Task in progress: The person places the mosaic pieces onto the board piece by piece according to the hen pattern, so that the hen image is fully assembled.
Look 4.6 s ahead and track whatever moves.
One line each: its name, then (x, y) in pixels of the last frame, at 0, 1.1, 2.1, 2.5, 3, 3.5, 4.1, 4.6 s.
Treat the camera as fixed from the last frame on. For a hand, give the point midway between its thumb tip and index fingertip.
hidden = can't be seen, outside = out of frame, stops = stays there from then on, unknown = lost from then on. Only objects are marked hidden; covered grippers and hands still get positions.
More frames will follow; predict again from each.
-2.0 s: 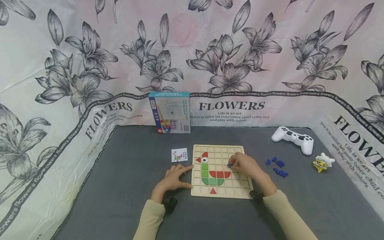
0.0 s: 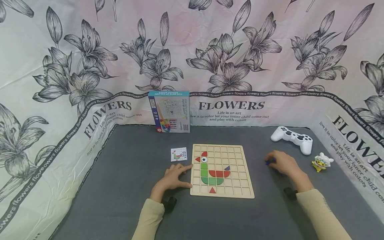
blue mosaic piece: (268, 162) (240, 160) (234, 161) stops
blue mosaic piece: (274, 158) (274, 158) (274, 158) (274, 158) (274, 158) (274, 158) (265, 159) (250, 160)
right hand: (269, 163) (242, 161) (236, 161) (245, 160) (266, 158) (273, 159) (267, 159) (251, 161)

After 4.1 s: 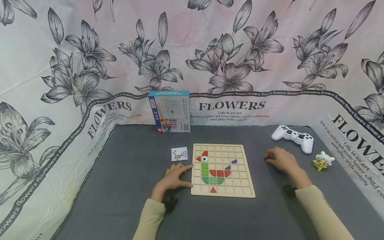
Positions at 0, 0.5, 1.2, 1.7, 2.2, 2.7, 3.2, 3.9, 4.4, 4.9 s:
blue mosaic piece: (266, 159) (250, 161) (234, 167) stops
blue mosaic piece: (276, 170) (276, 170) (276, 170) (276, 170) (276, 170) (276, 171) (277, 171) (271, 172) (256, 171) (243, 173)
right hand: (267, 159) (251, 161) (236, 168) (237, 170) (244, 169) (265, 171) (275, 173) (272, 173) (258, 172) (245, 175)

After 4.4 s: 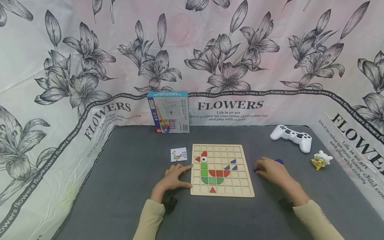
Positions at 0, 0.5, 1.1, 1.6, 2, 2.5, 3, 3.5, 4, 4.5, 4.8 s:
blue mosaic piece: (256, 170) (242, 172) (236, 175) stops
blue mosaic piece: (278, 162) (278, 162) (278, 162) (278, 162) (278, 162) (278, 162) (278, 162) (274, 162) (265, 162) (251, 160) (243, 159)
right hand: (258, 170) (244, 173) (237, 175) (240, 173) (256, 167) (274, 164) (279, 162) (275, 162) (267, 162) (253, 161) (246, 161)

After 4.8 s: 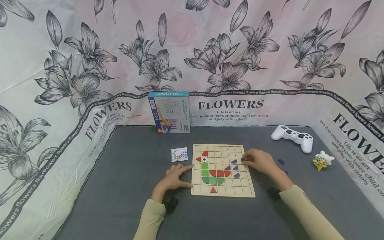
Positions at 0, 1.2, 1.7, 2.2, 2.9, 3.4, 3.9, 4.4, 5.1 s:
blue mosaic piece: (281, 161) (281, 161) hidden hidden (282, 159) (281, 159) (280, 158) (277, 160) (259, 159)
right hand: (246, 161) (244, 159) (255, 157) (276, 157) (281, 161) (282, 160) (281, 159) (279, 160) (261, 159)

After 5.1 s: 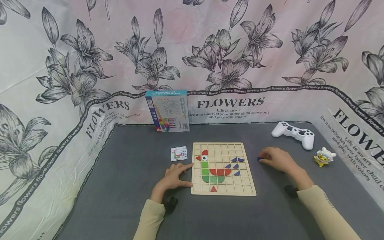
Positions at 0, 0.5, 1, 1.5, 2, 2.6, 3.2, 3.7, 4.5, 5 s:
blue mosaic piece: (260, 159) (245, 160) (241, 164) stops
blue mosaic piece: (286, 171) (286, 171) (286, 171) (286, 171) (286, 171) (286, 171) (286, 170) (285, 171) (255, 169) (245, 171)
right hand: (262, 159) (248, 161) (244, 165) (244, 166) (258, 167) (282, 169) (286, 170) (287, 170) (256, 168) (248, 172)

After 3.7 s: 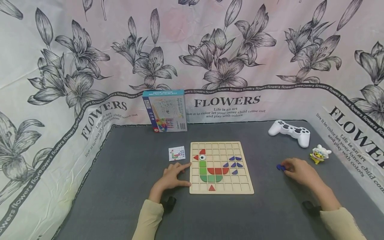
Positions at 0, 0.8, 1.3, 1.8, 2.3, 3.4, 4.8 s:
blue mosaic piece: (282, 169) (252, 167) (242, 170) stops
blue mosaic piece: (278, 167) (278, 167) (278, 167) (278, 167) (278, 167) (279, 167) (263, 168)
right hand: (284, 168) (254, 167) (245, 170) (242, 172) (250, 169) (284, 167) (265, 168)

